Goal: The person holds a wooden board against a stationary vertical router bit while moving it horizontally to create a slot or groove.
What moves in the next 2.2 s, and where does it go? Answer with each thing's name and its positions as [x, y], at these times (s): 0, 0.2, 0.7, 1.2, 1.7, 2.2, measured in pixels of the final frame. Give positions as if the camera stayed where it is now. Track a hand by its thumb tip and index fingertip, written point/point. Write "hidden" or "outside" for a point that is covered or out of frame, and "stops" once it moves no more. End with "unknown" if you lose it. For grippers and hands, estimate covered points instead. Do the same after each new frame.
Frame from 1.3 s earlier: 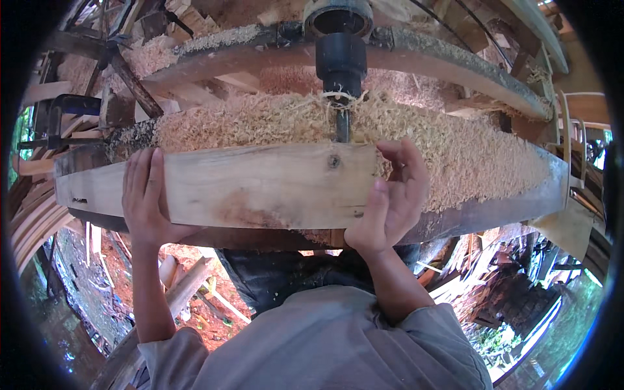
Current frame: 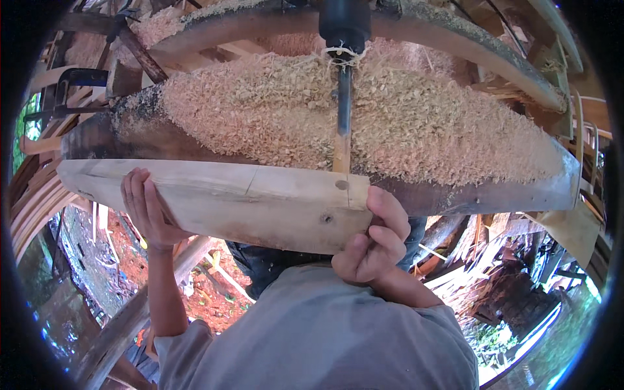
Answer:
pale wooden board with a knot: [219, 202] [227, 194] [245, 167] [244, 158] [235, 145] [238, 132]
left hand: [206, 212]/[149, 175] [206, 210]/[155, 165] [214, 210]/[165, 141] [205, 193]/[164, 132] [214, 198]/[167, 122] [215, 189]/[164, 109]
right hand: [358, 235]/[373, 224] [364, 229]/[383, 218] [384, 217]/[400, 175] [379, 207]/[394, 169] [394, 194]/[409, 137] [414, 158]/[421, 110]

